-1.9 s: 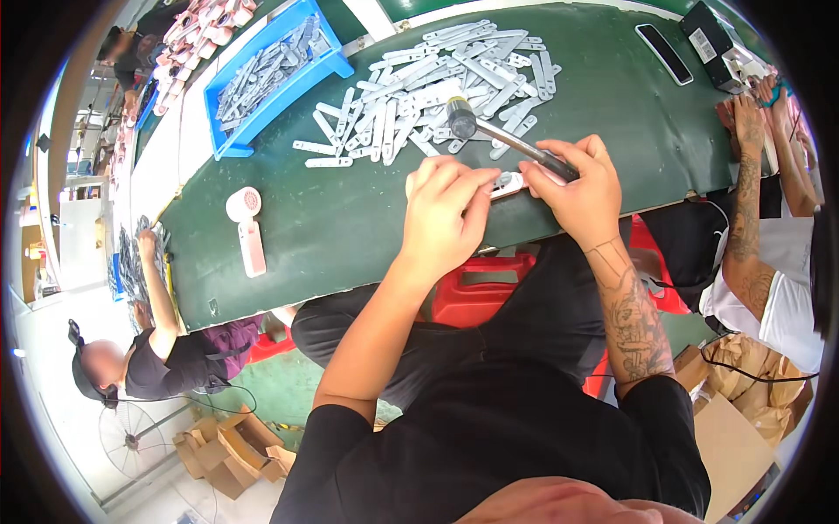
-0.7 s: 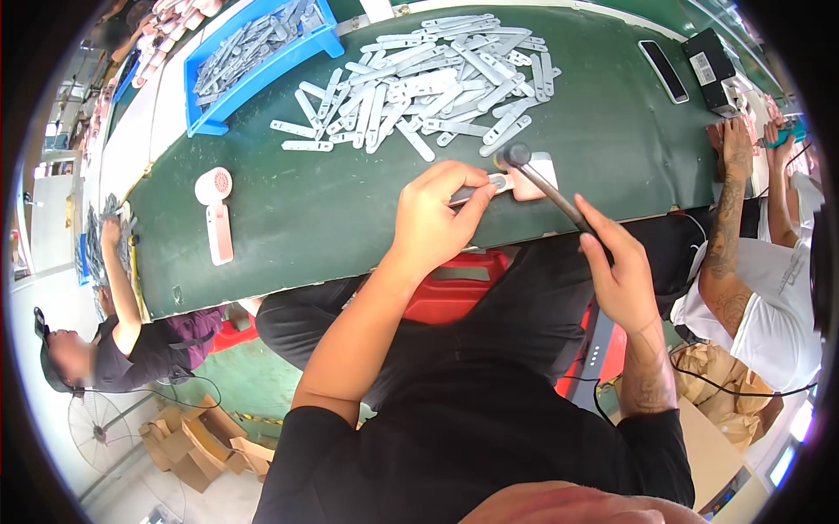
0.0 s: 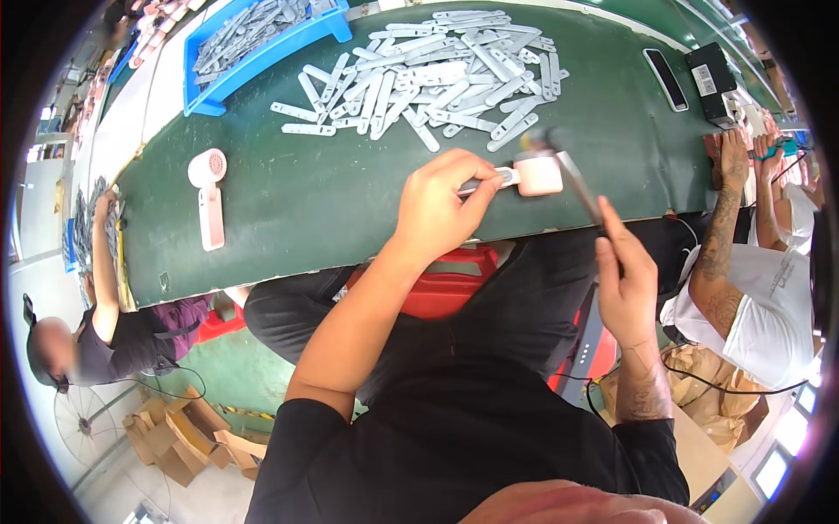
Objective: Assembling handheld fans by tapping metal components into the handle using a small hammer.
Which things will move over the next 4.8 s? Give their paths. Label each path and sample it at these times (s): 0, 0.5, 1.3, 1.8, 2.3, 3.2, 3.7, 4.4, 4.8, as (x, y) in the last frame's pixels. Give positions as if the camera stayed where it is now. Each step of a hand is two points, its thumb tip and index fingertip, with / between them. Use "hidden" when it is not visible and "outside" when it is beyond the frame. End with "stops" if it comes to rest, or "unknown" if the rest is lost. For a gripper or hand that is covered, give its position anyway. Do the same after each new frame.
small hammer with yellow tip: (579, 183) (569, 191) (503, 191) (637, 159) (559, 201) (649, 168) (581, 184) (581, 173) (585, 179)
pink handheld fan: (511, 178) (502, 178) (503, 180) (505, 182) (531, 178) (547, 174) (517, 181) (528, 184) (312, 201)
gray handle cover strip: (480, 185) (475, 180) (480, 181) (477, 187) (496, 186) (512, 177) (479, 187) (494, 189) (291, 230)
left hand: (495, 181)/(489, 177) (465, 201)/(453, 177) (474, 203)/(452, 144) (466, 207)/(456, 186) (490, 204)/(479, 185) (502, 193)/(507, 158) (476, 199)/(483, 178) (494, 198)/(509, 173) (307, 219)/(285, 199)
right hand: (598, 243)/(597, 204) (584, 250)/(583, 207) (545, 243)/(526, 199) (636, 208)/(642, 174) (587, 253)/(583, 210) (647, 171)/(655, 177) (606, 167)/(630, 186) (605, 162)/(626, 181) (608, 165)/(632, 166)

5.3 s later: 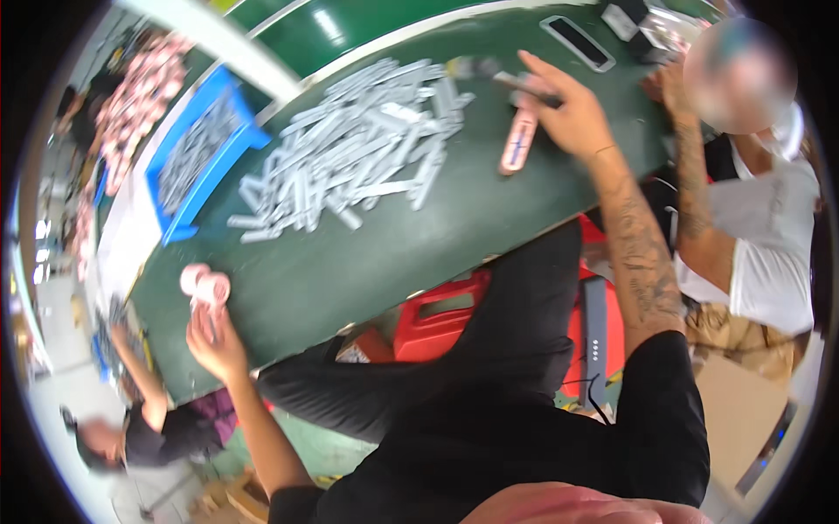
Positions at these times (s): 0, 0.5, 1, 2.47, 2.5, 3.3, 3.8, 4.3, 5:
small hammer with yellow tip: (511, 81) (509, 140) (456, 170) (433, 173) (434, 173) (507, 224) (517, 209) (482, 234) (471, 232)
pink handheld fan: (523, 124) (502, 202) (470, 211) (446, 219) (446, 219) (439, 223) (440, 223) (430, 228) (424, 233)
gray handle cover strip: hidden hidden (372, 186) (427, 223) stops
left hand: (221, 310)/(200, 306) (431, 173)/(416, 165) (349, 189)/(343, 177) (431, 230)/(428, 217) (430, 230)/(427, 216) (436, 229)/(433, 220) (439, 229)/(437, 219) (421, 250)/(403, 233) (424, 248)/(404, 223)
right hand: (530, 99)/(527, 59) (516, 174)/(530, 149) (487, 195)/(505, 172) (454, 200)/(476, 179) (455, 200)/(477, 179) (547, 259)/(534, 223) (552, 259)/(543, 218) (528, 270)/(508, 234) (516, 270)/(492, 233)

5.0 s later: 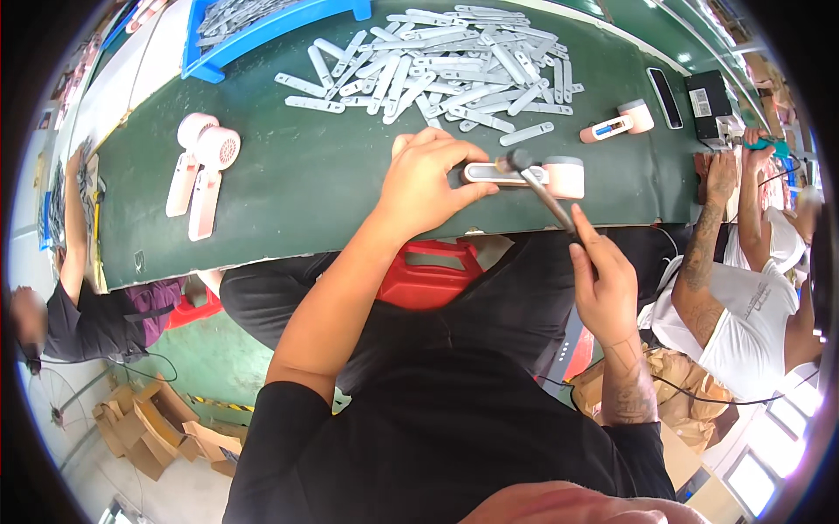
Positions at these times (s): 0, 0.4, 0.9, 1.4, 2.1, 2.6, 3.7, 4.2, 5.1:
small hammer with yellow tip: (547, 196) (517, 192) (597, 242) (632, 112) (582, 168) (558, 154) (521, 133) (566, 155) (587, 188)
pink handheld fan: (527, 176) (528, 176) (543, 174) (338, 201) (210, 182) stops
pink handheld fan: (619, 123) (619, 123) (619, 123) (618, 126) (577, 190) (552, 187) (524, 173) (532, 174) (521, 178)
gray handle cover strip: (498, 172) (505, 171) (508, 176) (309, 229) hidden hidden hidden hidden hidden
gray handle cover strip: hidden hidden hidden hidden hidden (491, 123) (487, 175) (500, 181) (491, 180)
left hand: (489, 191)/(481, 159) (490, 191)/(485, 134) (501, 191)/(513, 164) (310, 234)/(304, 227) (505, 143)/(500, 132) (505, 137)/(502, 125) (495, 174)/(494, 167) (507, 181)/(506, 173) (495, 196)/(484, 170)
right hand: (571, 247)/(569, 206) (554, 243)/(548, 200) (590, 253)/(600, 237) (636, 139)/(651, 116) (590, 188)/(615, 165) (563, 179)/(586, 163) (521, 170)/(549, 154) (579, 208)/(585, 175) (597, 247)/(603, 207)

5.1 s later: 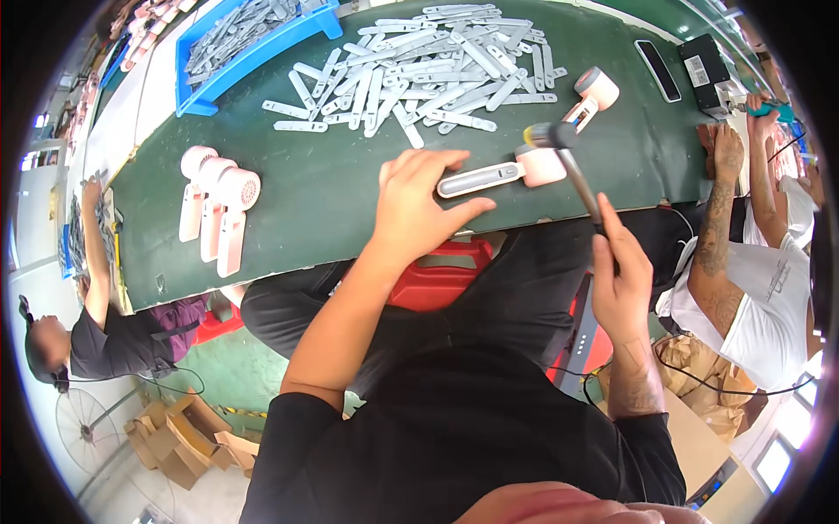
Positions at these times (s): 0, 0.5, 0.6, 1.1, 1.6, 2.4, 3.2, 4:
small hammer with yellow tip: (577, 177) (536, 195) (544, 190) (500, 195) (602, 50) (563, 115) (477, 110) (485, 120)
pink handheld fan: (505, 174) (504, 172) (510, 170) (509, 173) (516, 167) (248, 218) stops
pink handheld fan: (589, 102) (589, 102) (589, 102) (589, 102) (586, 102) (520, 172) (455, 177) (463, 177)
gray handle cover strip: (478, 179) (475, 179) (481, 178) (484, 178) (496, 173) hidden hidden hidden
left hand: (484, 194)/(470, 170) (477, 197)/(461, 181) (477, 197)/(462, 177) (478, 196)/(456, 142) (493, 193)/(498, 164) (367, 156)/(369, 142) (406, 188)/(413, 173) (441, 190)/(442, 179)
right hand: (595, 238)/(596, 195) (572, 248)/(562, 204) (574, 246)/(566, 202) (542, 249)/(525, 205) (610, 96)/(618, 75) (545, 165)/(569, 150) (473, 168)/(502, 142) (496, 173)/(514, 145)

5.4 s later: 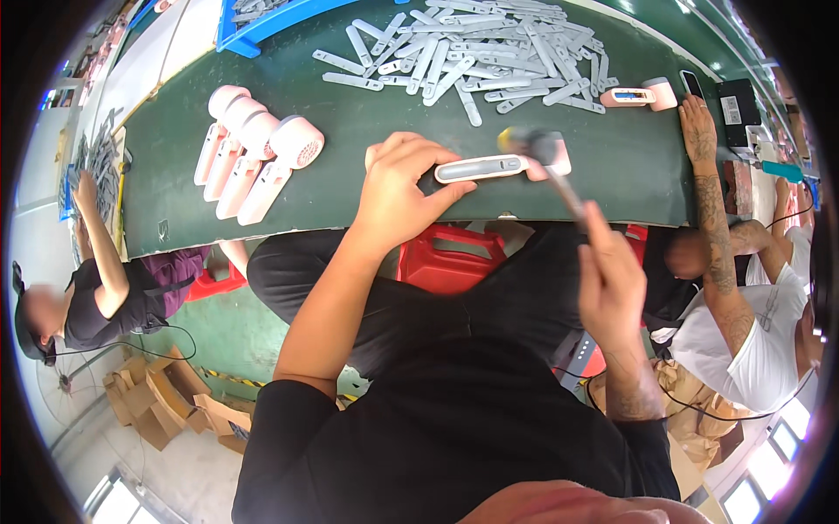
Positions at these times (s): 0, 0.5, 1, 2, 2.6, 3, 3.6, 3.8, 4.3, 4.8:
small hammer with yellow tip: (561, 183) (533, 189) (490, 185) (589, 169) (682, 82) (685, 88) (615, 141) (591, 129) (572, 129) (570, 124)
pink handheld fan: (509, 164) (505, 164) (506, 167) (507, 165) (414, 202) (303, 178) (259, 113) stops
pink handheld fan: (641, 96) (641, 96) (641, 96) (641, 96) (633, 95) (645, 121) (577, 191) (548, 181) (532, 177) (535, 176)
gray handle cover strip: (480, 168) (475, 170) (483, 168) (479, 167) (369, 216) (285, 211) (238, 142) hidden hidden hidden
gray handle cover strip: hidden hidden hidden hidden hidden hidden hidden hidden (437, 79) (416, 73)
left hand: (464, 187)/(454, 157) (469, 188)/(457, 169) (470, 187)/(451, 133) (467, 186)/(455, 137) (370, 228)/(367, 208) (278, 214)/(268, 202) (257, 130)/(242, 127) (411, 82)/(403, 75) (445, 82)/(433, 77) (401, 45)/(421, 50)
right hand: (583, 246)/(585, 200) (571, 244)/(561, 198) (546, 240)/(525, 195) (589, 228)/(605, 182) (662, 98)/(670, 97) (668, 109)/(676, 116) (606, 168)/(614, 163) (578, 158)/(591, 152) (565, 152)/(582, 149) (566, 150)/(583, 148)

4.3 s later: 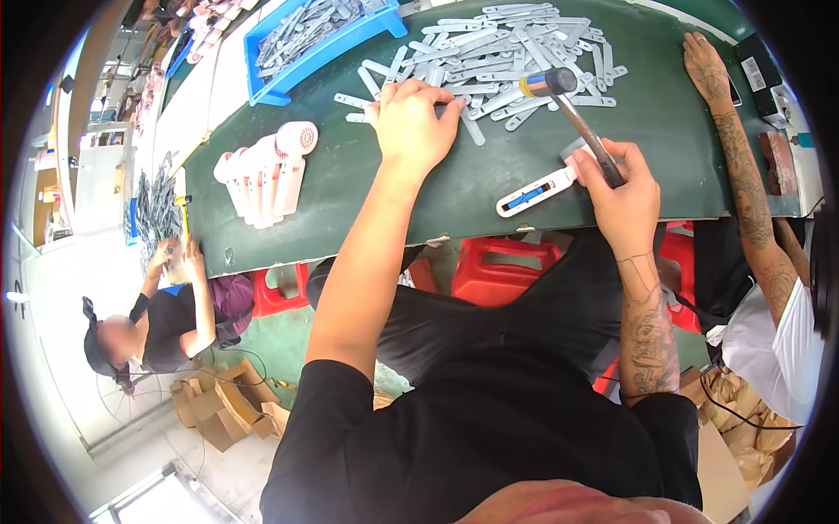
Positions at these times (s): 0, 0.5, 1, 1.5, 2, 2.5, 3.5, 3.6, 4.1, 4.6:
small hammer with yellow tip: (583, 128) (580, 125) (583, 131) (583, 128) (585, 129) (580, 127) (591, 131) (599, 126) (550, 129) (535, 87)
gray handle cover strip: (448, 102) (413, 107) (219, 158) hidden hidden hidden hidden hidden hidden hidden
gray handle cover strip: hidden hidden hidden hidden (459, 97) (454, 94) (227, 162) (210, 171) hidden hidden
gray handle cover strip: hidden hidden hidden hidden hidden hidden hidden hidden (376, 105) (445, 180)
left hand: (456, 104)/(445, 101) (393, 85)/(412, 85) (216, 151)/(217, 143) (453, 86)/(448, 77) (459, 108)/(462, 78) (444, 104)/(451, 75) (265, 126)/(253, 114) (344, 104)/(355, 86) (386, 111)/(391, 100) (444, 177)/(451, 162)
right hand: (577, 155)/(599, 148) (579, 152)/(600, 147) (581, 154)/(600, 150) (582, 155)/(600, 148) (580, 155)/(598, 149) (577, 156)/(596, 151) (585, 158)/(605, 152) (590, 157)/(609, 150) (559, 161)/(588, 153) (558, 152)/(562, 126)

